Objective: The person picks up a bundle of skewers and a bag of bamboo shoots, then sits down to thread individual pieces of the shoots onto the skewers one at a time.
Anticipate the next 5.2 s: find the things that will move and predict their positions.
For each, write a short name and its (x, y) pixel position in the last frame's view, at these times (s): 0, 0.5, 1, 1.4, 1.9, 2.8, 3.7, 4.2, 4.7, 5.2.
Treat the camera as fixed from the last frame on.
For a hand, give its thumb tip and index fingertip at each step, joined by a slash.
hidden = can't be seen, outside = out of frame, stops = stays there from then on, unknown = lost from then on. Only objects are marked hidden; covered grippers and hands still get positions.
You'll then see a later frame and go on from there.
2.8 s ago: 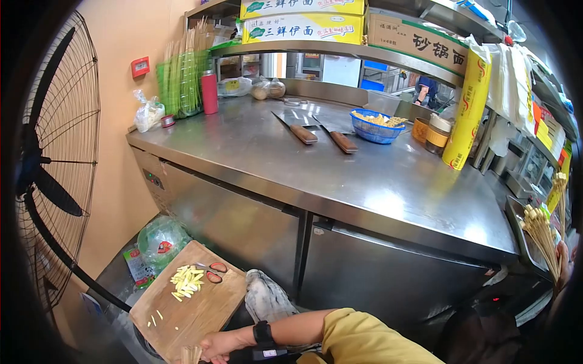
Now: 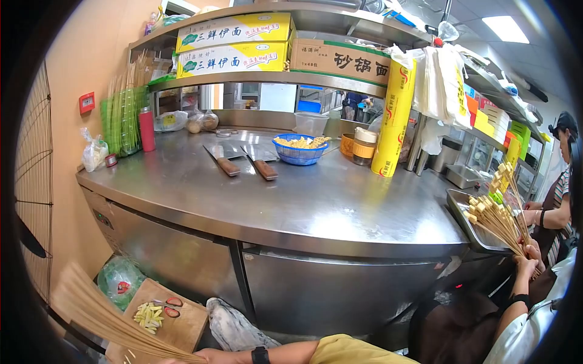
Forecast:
bundle of bamboo skewers: (123, 326) (112, 331) (98, 338) (140, 299) (163, 344) (121, 345) (129, 353) outside outside outside

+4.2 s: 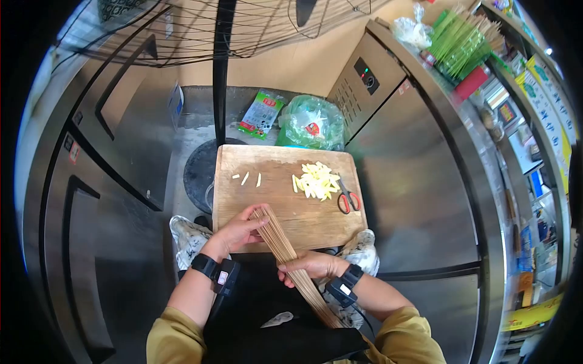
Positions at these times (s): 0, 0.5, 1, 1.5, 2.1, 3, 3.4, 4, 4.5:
bundle of bamboo skewers: (293, 266) (298, 261) (312, 265) (320, 262) (321, 253) (328, 254) (330, 259) stops
thin bamboo shoot strip: (245, 178) (245, 178) (245, 178) (245, 178) (245, 178) (263, 190) (276, 198) (285, 197) (285, 197)
small bamboo shoot scrap: (236, 177) (236, 177) (236, 177) (236, 177) hidden hidden (268, 192) hidden hidden
left hand: (267, 218)/(267, 209) (277, 215)/(274, 212) (282, 217)/(280, 218) (268, 199)/(268, 202) (244, 183)/(243, 178) (270, 183)/(269, 183) (279, 198)/(280, 193) (287, 198)/(288, 196) (288, 201)/(288, 195)
right hand: (281, 265)/(280, 270) (282, 240)/(276, 240) (299, 241)/(292, 240) (303, 241)/(301, 239) (305, 235)/(302, 232) (314, 233)/(311, 228) stops

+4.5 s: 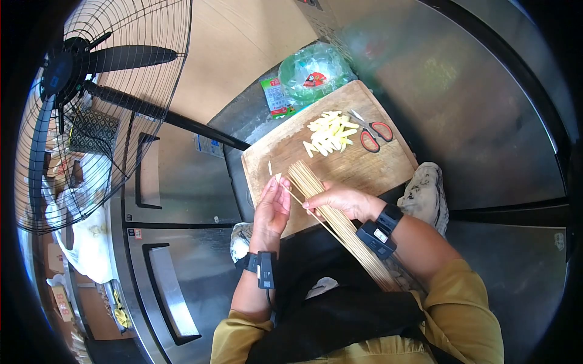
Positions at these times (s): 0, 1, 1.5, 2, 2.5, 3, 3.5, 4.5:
bundle of bamboo skewers: (342, 227) (342, 224) (342, 224) (343, 226) (344, 225) (344, 226) (342, 218) (358, 220)
thin bamboo shoot strip: (277, 178) (284, 178) (287, 182) (301, 191) (302, 192) (303, 191) (267, 177) hidden
long pale bamboo shoot piece: (308, 149) (308, 149) (308, 149) (308, 149) (308, 149) (308, 149) (308, 149) (301, 165)
left hand: (273, 183)/(276, 176) (277, 181)/(280, 177) (281, 183)/(286, 181) (292, 191)/(297, 191) (295, 195)/(301, 193) (300, 195)/(302, 191) (275, 176)/(270, 170) (302, 171)/(300, 168)
right hand: (305, 206)/(305, 202) (305, 206)/(306, 200) (307, 207)/(308, 200) (312, 208)/(307, 201) (313, 207)/(309, 201) (314, 210)/(311, 205) (316, 205)/(317, 201) (327, 196)/(328, 195)

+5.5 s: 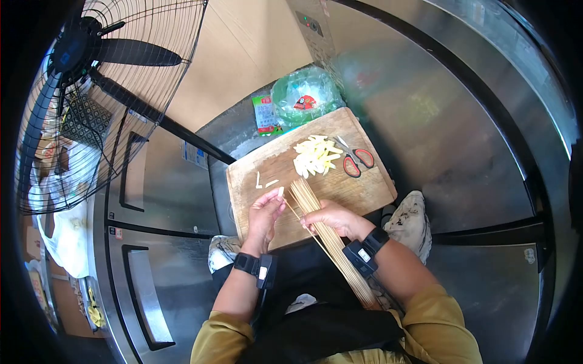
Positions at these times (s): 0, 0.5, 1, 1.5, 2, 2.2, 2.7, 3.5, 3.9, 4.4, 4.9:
bundle of bamboo skewers: (332, 242) (332, 243) (334, 243) (336, 239) (336, 230) (335, 232) (339, 235) (340, 238) (339, 238) (340, 238) (344, 234)
long pale bamboo shoot piece: (281, 192) (284, 195) (295, 206) (300, 213) (304, 201) (301, 203) stops
pale bamboo shoot piece: hidden hidden hidden hidden hidden (295, 165) (286, 176) (285, 183) (288, 184) (299, 190) (308, 204)
left hand: (279, 197)/(280, 191) (282, 200)/(282, 193) (295, 210)/(296, 203) (298, 210)/(301, 206) (300, 166)/(291, 163) (296, 169)/(292, 166) (284, 179)/(288, 174) (280, 185)/(283, 179) (281, 187)/(283, 180) (292, 194)/(294, 188) (303, 204)/(305, 200)
right hand: (303, 222)/(303, 219) (303, 222)/(303, 219) (305, 221)/(306, 216) (311, 214)/(311, 210) (313, 213)/(313, 206) (316, 214)/(315, 208) (317, 216)/(313, 207) (312, 218)/(310, 211) (312, 220)/(311, 212) (314, 220)/(311, 211) (318, 210)/(320, 204)

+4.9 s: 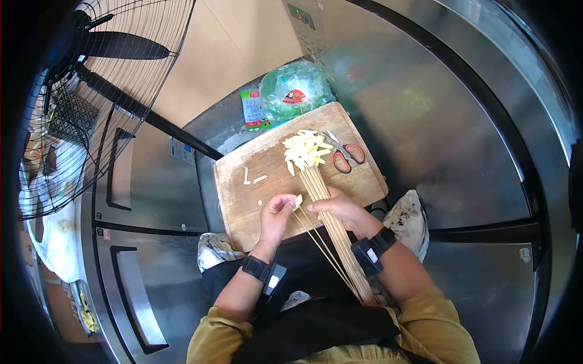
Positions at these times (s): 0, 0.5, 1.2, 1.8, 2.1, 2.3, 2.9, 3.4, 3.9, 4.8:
bundle of bamboo skewers: (336, 232) (333, 223) (325, 229) (336, 236) (333, 235) stops
tapered bamboo shoot piece: (291, 167) (285, 171) (277, 176) (281, 184) (284, 186) (281, 184) (285, 181) (287, 180) (288, 182) (302, 200)
left hand: (294, 201)/(295, 197) (294, 171)/(285, 165) (271, 183)/(276, 176) (286, 189)/(284, 181) (279, 186)/(284, 180) (277, 185)/(283, 180) (279, 183)/(284, 178) (279, 184)/(284, 177) (281, 185)/(284, 179) (295, 204)/(297, 197)
right hand: (310, 207)/(311, 201) (311, 208)/(307, 202) (307, 219)/(304, 204) (310, 213)/(307, 208) stops

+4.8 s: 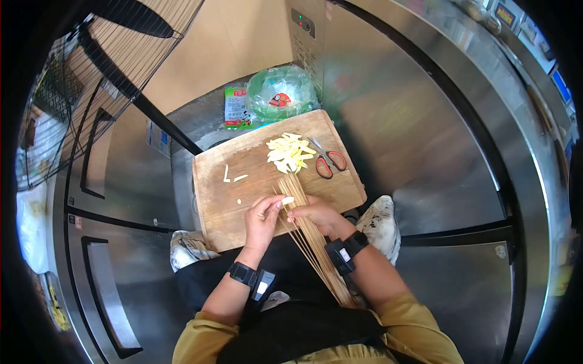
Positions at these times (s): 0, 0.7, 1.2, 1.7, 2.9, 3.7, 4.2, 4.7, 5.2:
bundle of bamboo skewers: (312, 237) (311, 267) (272, 252) (258, 251) (224, 215) hidden hidden hidden (162, 260)
long pale bamboo shoot piece: hidden (273, 237) (230, 227) hidden hidden hidden hidden hidden hidden
pale bamboo shoot piece: hidden (279, 235) (233, 225) hidden hidden hidden hidden hidden hidden
tapered bamboo shoot piece: (287, 200) (276, 236) (231, 226) hidden hidden hidden hidden hidden hidden
left hand: (280, 203)/(282, 197) (290, 269)/(295, 265) (270, 240)/(287, 239) (248, 228)/(254, 232) (220, 188)/(229, 199) (223, 213)/(232, 208) unknown
right hand: (291, 213)/(288, 206) (286, 239)/(286, 238) (241, 230)/(245, 206) (324, 227)/(335, 214) (374, 218)/(377, 216) (384, 218)/(386, 219) unknown

